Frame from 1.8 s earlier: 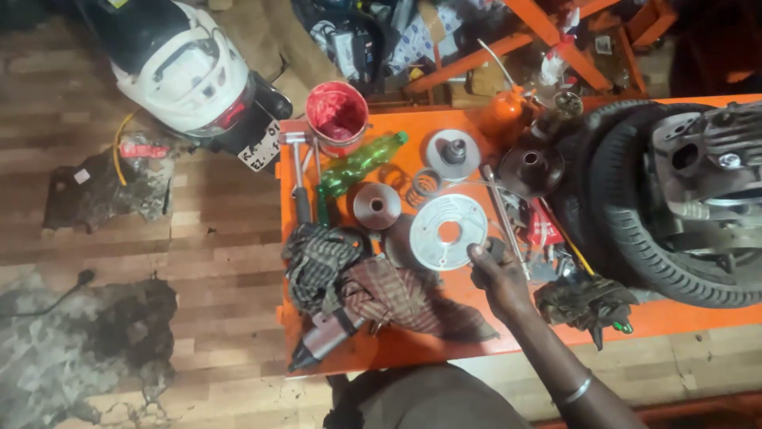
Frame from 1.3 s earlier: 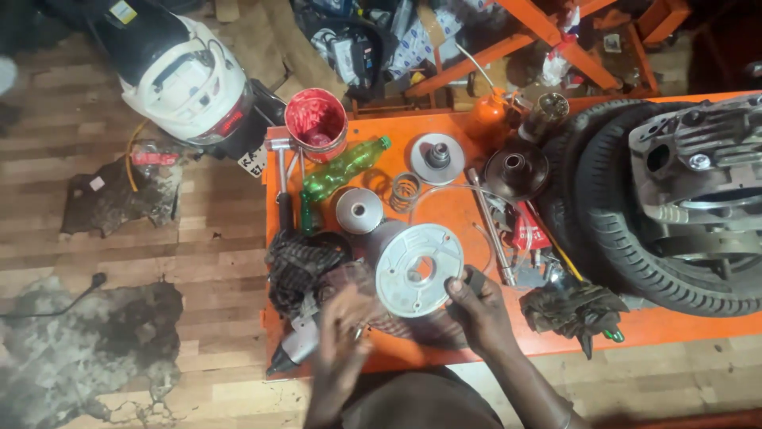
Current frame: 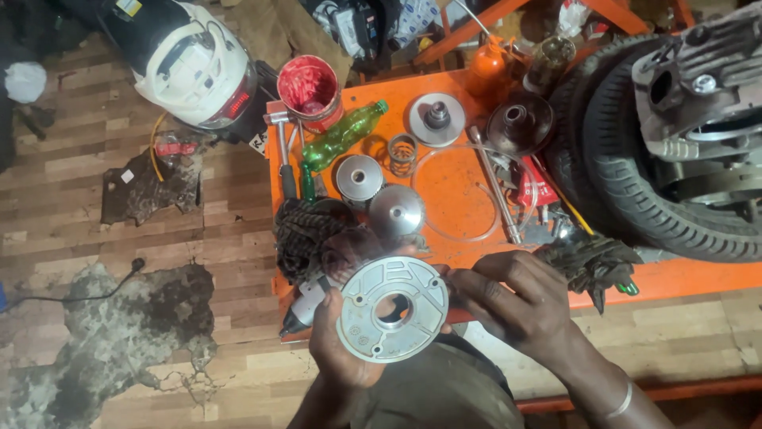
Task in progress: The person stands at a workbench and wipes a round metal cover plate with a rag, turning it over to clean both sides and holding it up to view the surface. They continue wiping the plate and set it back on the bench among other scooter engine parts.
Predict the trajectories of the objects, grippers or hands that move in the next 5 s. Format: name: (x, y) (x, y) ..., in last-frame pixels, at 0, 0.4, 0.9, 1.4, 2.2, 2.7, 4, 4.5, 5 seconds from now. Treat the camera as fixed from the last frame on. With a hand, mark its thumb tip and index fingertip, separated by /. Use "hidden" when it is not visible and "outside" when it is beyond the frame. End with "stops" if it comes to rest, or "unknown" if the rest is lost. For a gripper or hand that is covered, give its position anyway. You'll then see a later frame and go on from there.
round silver metal cover plate: (392, 309) (392, 318) (393, 318) (414, 312) (541, 293) (561, 298) (575, 282) (570, 277) (580, 273)
left hand: (323, 289)/(407, 252) (317, 292)/(408, 254) (316, 295)/(412, 256) (342, 291)/(430, 251) (479, 277)/(532, 235) (521, 305)/(544, 229) (603, 323)/(557, 237) (595, 316)/(553, 236) (606, 313)/(559, 231)
right hand: (459, 297)/(456, 276) (467, 305)/(458, 281) (473, 307)/(462, 287) (489, 294)/(484, 277) (599, 279)/(610, 264) (592, 285)/(599, 269) (565, 310)/(571, 296) (568, 308)/(573, 294) (578, 301)/(585, 287)

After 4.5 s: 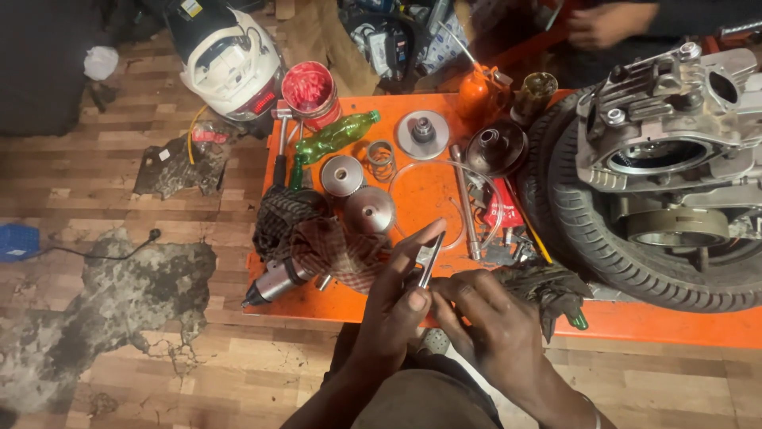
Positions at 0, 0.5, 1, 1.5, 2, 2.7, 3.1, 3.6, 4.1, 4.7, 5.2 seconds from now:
round silver metal cover plate: (429, 262) (437, 260) (425, 270) (441, 275) (450, 279) (419, 281) (436, 281) (454, 279) (445, 270) (391, 264) (316, 253)
small flat scraper blade: hidden hidden (459, 305) (455, 279) (456, 281) (444, 303) hidden hidden hidden hidden hidden
left hand: (425, 292)/(435, 230) (435, 291)/(440, 226) (400, 272)/(432, 216) (407, 297)/(449, 219) (435, 322)/(460, 226) (357, 279)/(432, 221) (361, 258)/(446, 216) (397, 266)/(461, 232) (370, 256)/(432, 216) (326, 266)/(377, 210) (254, 257)/(305, 204)
right hand: (441, 300)/(443, 285) (447, 293)/(450, 279) (456, 307)/(456, 292) (461, 297)/(469, 283) (459, 305)/(467, 295) (458, 321)/(462, 308) (438, 308)/(439, 296) (443, 304)/(449, 294) (435, 292)/(441, 277) (385, 304)/(382, 285) (317, 301)/(313, 281)

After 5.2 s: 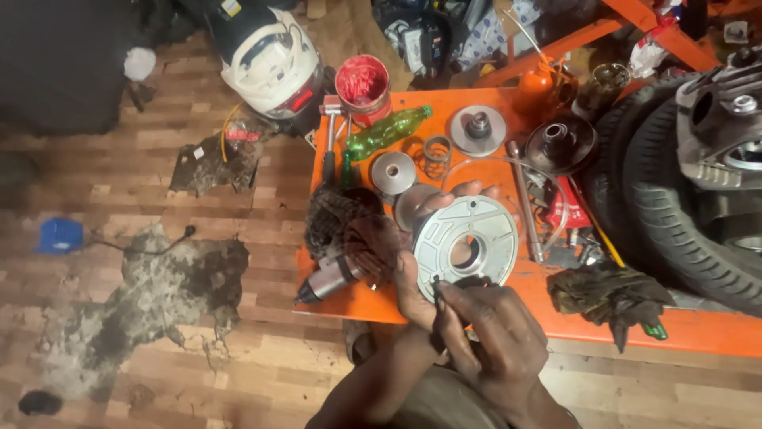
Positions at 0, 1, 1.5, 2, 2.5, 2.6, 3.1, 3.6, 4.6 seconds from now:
round silver metal cover plate: (466, 250) (396, 225) (424, 216) (429, 216) (423, 215) (425, 216) (426, 218) (422, 216) (436, 223)
left hand: (398, 253)/(448, 198) (335, 232)/(388, 181) (363, 217)/(420, 169) (365, 219)/(421, 170) (360, 221)/(416, 172) (360, 222)/(416, 172) (364, 226)/(422, 176) (359, 221)/(416, 172) (381, 186)/(452, 163)
right hand: (449, 301)/(452, 280) (390, 284)/(390, 261) (413, 274)/(414, 253) (417, 276)/(420, 256) (416, 276)/(418, 255) (414, 275)/(417, 255) (420, 274)/(423, 252) (417, 268)/(417, 248) (420, 252)/(411, 230)

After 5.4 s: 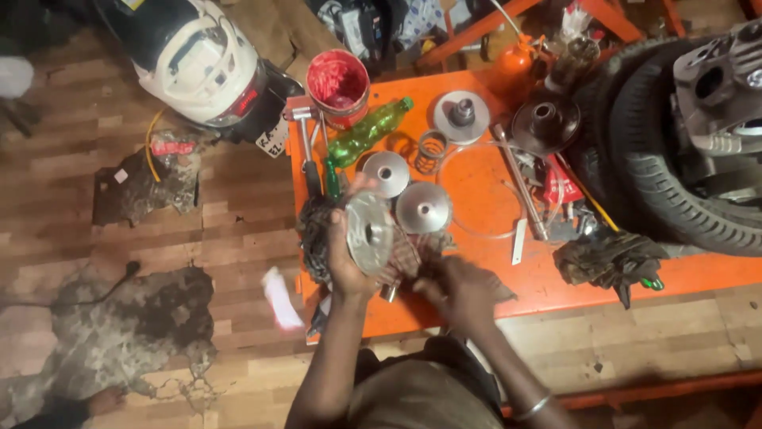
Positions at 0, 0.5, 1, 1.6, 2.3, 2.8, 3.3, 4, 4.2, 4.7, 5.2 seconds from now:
round silver metal cover plate: (369, 232) (369, 221) (414, 242) (427, 240) (408, 219) (413, 231) (433, 236) (446, 225) (444, 240) (448, 225) (461, 232)
reddish-brown checked rag: (431, 265) (447, 262) (426, 212) (467, 202) (434, 202) (484, 201) (492, 199) (497, 198) (478, 199) (482, 201) (540, 200)
left hand: (331, 214)/(352, 178) (321, 207)/(370, 166) (391, 219)/(416, 185) (398, 218)/(425, 205) (380, 212)/(425, 197) (376, 206)/(425, 186) (399, 212)/(442, 202) (418, 197)/(463, 189) (419, 205)/(450, 200) (414, 186)/(471, 187) (429, 196)/(484, 199)
right hand: (432, 280)/(445, 256) (487, 246)/(472, 242) (421, 171)/(426, 141) (450, 181)/(467, 159) (411, 245)/(420, 212) (477, 177)/(483, 159) (489, 165)/(503, 139) (484, 203)/(485, 182) (445, 235)/(439, 215) (453, 246)/(449, 209) (522, 185)/(532, 160)

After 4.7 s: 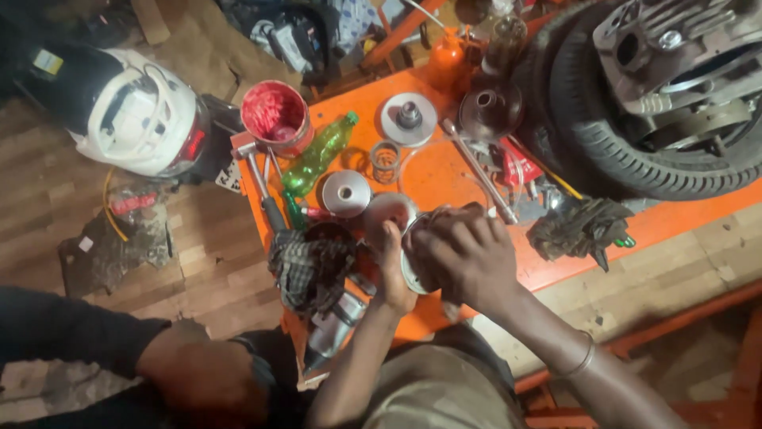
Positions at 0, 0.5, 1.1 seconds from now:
round silver metal cover plate: (423, 256) (436, 260) (443, 253)
reddish-brown checked rag: (441, 244) (492, 237) (519, 272)
left hand: (379, 225)/(439, 212) (397, 232)/(454, 221) (402, 225)/(444, 209)
right hand: (430, 279)/(418, 244) (485, 206)/(488, 181) (500, 265)/(496, 241)

